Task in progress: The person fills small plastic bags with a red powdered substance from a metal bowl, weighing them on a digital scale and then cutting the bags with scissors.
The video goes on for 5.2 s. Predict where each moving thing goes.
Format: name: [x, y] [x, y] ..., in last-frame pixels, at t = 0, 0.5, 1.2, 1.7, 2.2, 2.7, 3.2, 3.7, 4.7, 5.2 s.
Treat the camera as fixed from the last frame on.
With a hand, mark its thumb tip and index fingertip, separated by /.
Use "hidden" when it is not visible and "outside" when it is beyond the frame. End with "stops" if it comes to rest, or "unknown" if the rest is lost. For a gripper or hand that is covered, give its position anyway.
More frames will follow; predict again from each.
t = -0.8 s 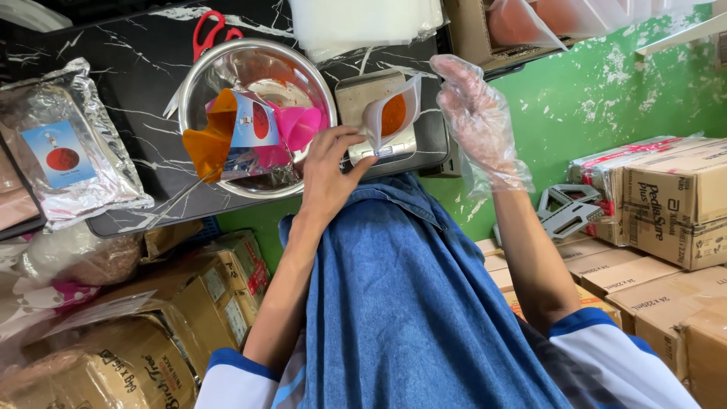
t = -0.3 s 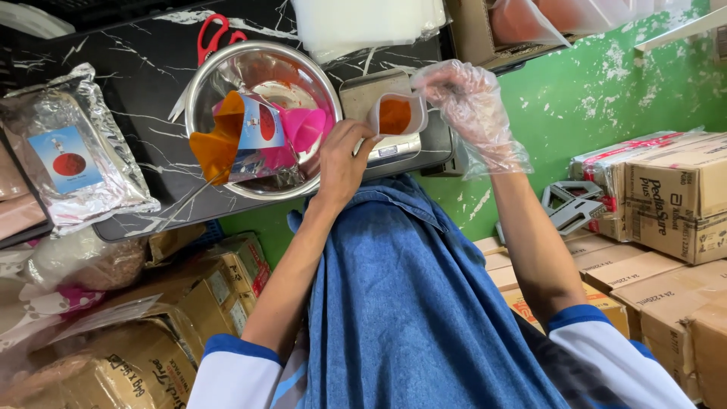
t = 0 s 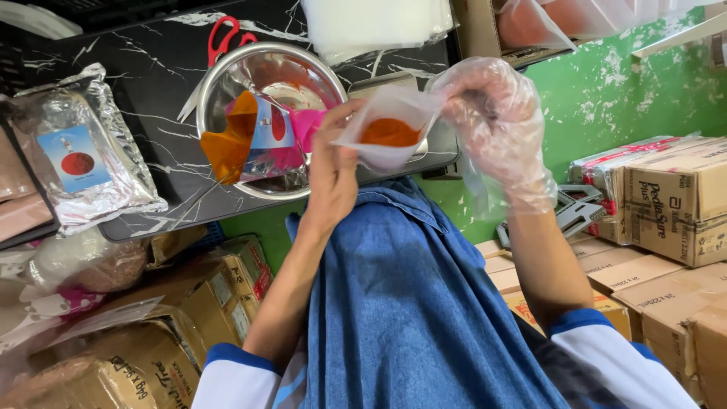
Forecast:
translucent plastic pouch with red powder: [389, 131] [122, 251] [63, 253] [104, 228] [178, 223] [190, 209] [198, 203] [198, 209] stops
long-handled metal ladle: [209, 190] [221, 185] [245, 174] [241, 214] [396, 110] [206, 165] [217, 156] [224, 160] [230, 162] [232, 159]
left hand: [346, 147]/[372, 123] [30, 250]/[29, 214] outside/[9, 205] [19, 214]/[61, 206] [115, 189]/[145, 195] [135, 167]/[158, 183] [145, 162]/[164, 180] [145, 169]/[167, 185] [143, 173]/[161, 192] [146, 172]/[162, 191]
right hand: [446, 101]/[443, 95] [209, 222]/[187, 182] [213, 189]/[249, 201] [217, 211]/[244, 215] [494, 121]/[471, 116] [217, 114]/[236, 142] [231, 106]/[249, 117] [233, 110]/[255, 126] [242, 107]/[263, 130] [251, 112]/[272, 123]

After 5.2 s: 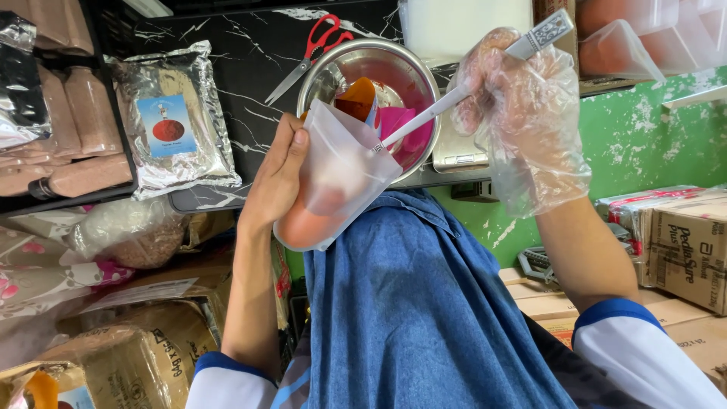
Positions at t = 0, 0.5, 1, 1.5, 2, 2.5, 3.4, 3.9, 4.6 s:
translucent plastic pouch with red powder: [332, 177] [295, 199] [268, 198] [363, 181] [482, 143] [528, 114] [514, 121] [514, 121] [574, 152]
long-handled metal ladle: [432, 114] [468, 70] [377, 122] [353, 150] [333, 173] stops
left hand: [302, 129]/[302, 151] [267, 158]/[270, 175] [212, 164]/[232, 174] [301, 150]/[313, 146] [449, 121]/[446, 120] [481, 111]/[489, 112] [445, 130]/[456, 100] [456, 128]/[464, 103] [524, 137]/[496, 151]
right hand: [490, 65]/[478, 84] [539, 20]/[531, 37] [375, 120]/[378, 132] [406, 151]/[417, 133] [549, 103]/[625, 24] [586, 119]/[585, 100] [556, 136]/[573, 104] [557, 138]/[574, 107] [640, 125]/[633, 125]

